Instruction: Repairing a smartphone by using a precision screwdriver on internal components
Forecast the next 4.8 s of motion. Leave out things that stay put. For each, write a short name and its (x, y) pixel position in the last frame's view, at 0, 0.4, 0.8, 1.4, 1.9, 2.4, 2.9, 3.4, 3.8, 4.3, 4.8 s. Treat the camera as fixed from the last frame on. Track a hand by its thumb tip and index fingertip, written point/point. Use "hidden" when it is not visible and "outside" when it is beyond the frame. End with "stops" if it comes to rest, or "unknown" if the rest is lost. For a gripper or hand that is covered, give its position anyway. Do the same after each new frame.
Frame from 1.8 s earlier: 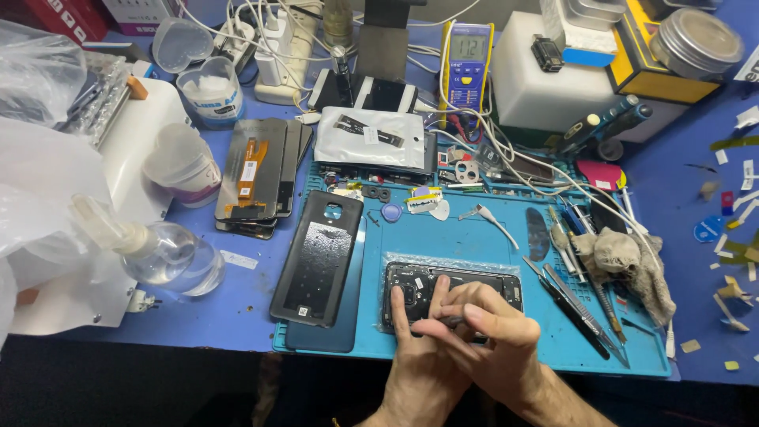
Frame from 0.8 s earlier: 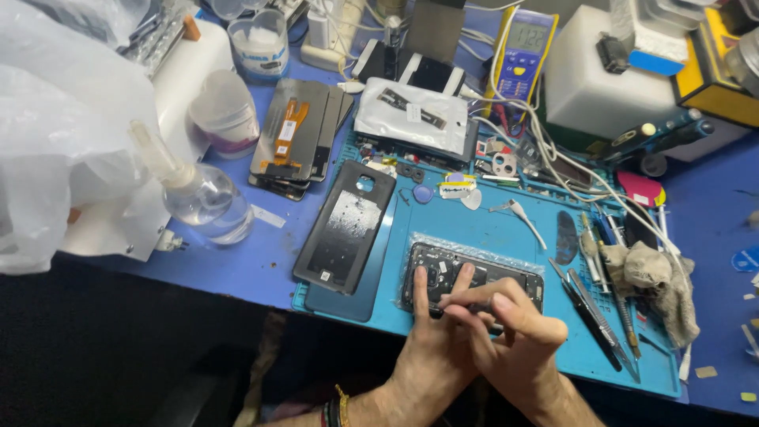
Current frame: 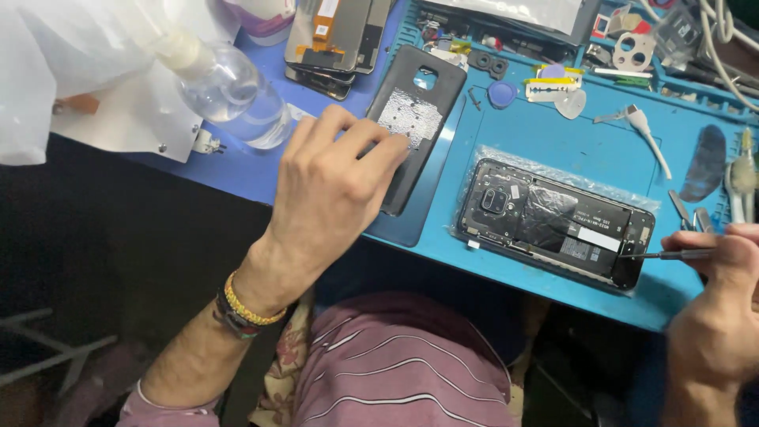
black precision screwdriver: (700, 254) (692, 258) (697, 260) (645, 198) (573, 187) (531, 215) (556, 219) (585, 221) (576, 218) (543, 215) (519, 220)
tiny screw: hidden hidden hidden hidden (488, 200) (476, 215) (476, 217) (486, 213) (485, 213) (484, 211) hidden
left hand: (391, 142)/(397, 153) (400, 133)/(407, 149) (405, 106)/(409, 124) (480, 184)/(494, 189) (487, 199)/(477, 200) (472, 204)/(466, 212) (474, 211)/(467, 218) (482, 206)/(473, 212) (485, 206)/(476, 213) (481, 199)/(471, 209) (476, 233)/(468, 223)
right hand: (745, 245)/(729, 232) (737, 243)/(723, 236) (746, 247)/(727, 237) (610, 180)/(699, 173) (527, 169)/(630, 175) (501, 210)/(572, 201) (522, 209)/(632, 209) (549, 215)/(611, 217) (552, 209)/(657, 215) (505, 211)/(587, 195) (493, 222)/(567, 216)

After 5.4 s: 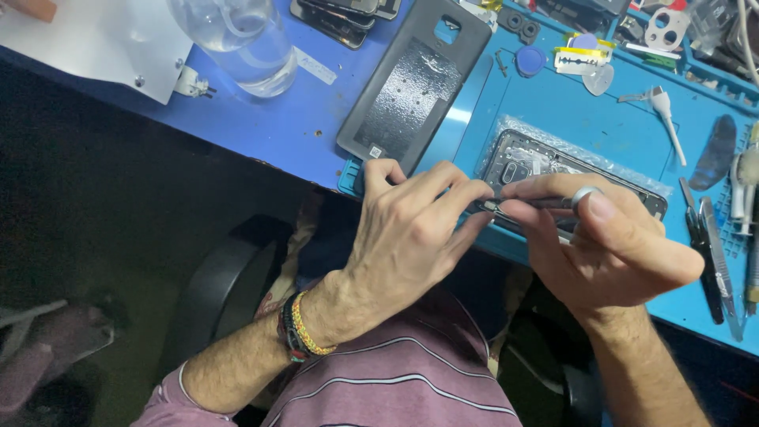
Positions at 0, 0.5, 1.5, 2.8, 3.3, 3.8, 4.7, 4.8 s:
black precision screwdriver: (546, 203) (515, 186) (532, 192) (536, 193) (570, 191) (726, 242) (735, 226) (755, 203)
tiny screw: hidden hidden hidden hidden hidden hidden (542, 160) (577, 185)
left hand: (486, 208)/(486, 195) (558, 289)/(598, 273) (584, 237)/(593, 212) (566, 234)/(584, 202) (586, 246)/(620, 207) (433, 109)/(437, 95) (538, 160)/(526, 165) (574, 183)/(562, 186)
right hand: (504, 204)/(603, 204) (539, 217)/(555, 168) (491, 202)/(595, 188) (495, 195)/(596, 181) (551, 177)/(667, 175) outside outside/(748, 208) outside

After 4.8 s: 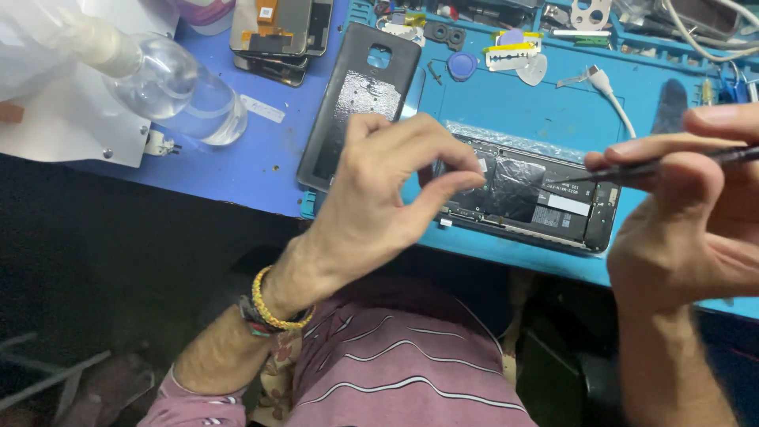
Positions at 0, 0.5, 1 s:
black precision screwdriver: (658, 167) (606, 127) (613, 104)
tiny screw: (484, 178) (491, 155) (486, 146)
left hand: (480, 177)/(471, 182) (480, 150)/(480, 157) (481, 141)/(470, 149)
right hand: (697, 160)/(680, 138) (623, 108)/(588, 142) (583, 63)/(578, 109)

